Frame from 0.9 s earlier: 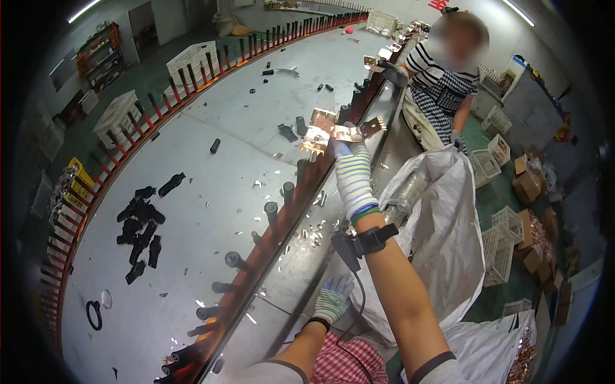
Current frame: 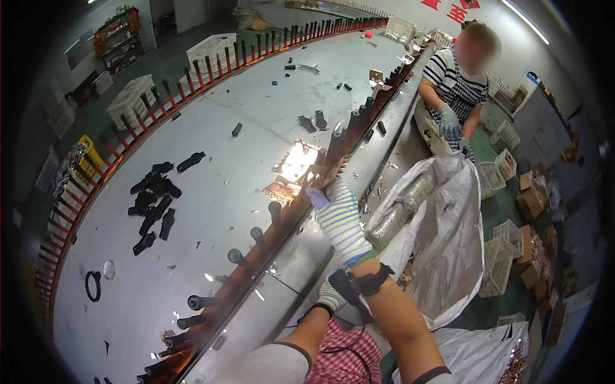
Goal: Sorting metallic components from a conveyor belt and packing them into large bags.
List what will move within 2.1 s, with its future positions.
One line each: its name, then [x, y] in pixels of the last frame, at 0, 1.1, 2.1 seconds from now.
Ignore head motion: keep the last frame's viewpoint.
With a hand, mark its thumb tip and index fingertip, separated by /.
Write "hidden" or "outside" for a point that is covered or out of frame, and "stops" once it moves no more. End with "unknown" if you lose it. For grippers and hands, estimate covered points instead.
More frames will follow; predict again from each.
shiny toothed copper bracket: [378, 80] [378, 80] [292, 162]
right hand: [306, 188]/[312, 179] [419, 228]/[414, 226] [290, 164]/[285, 155]

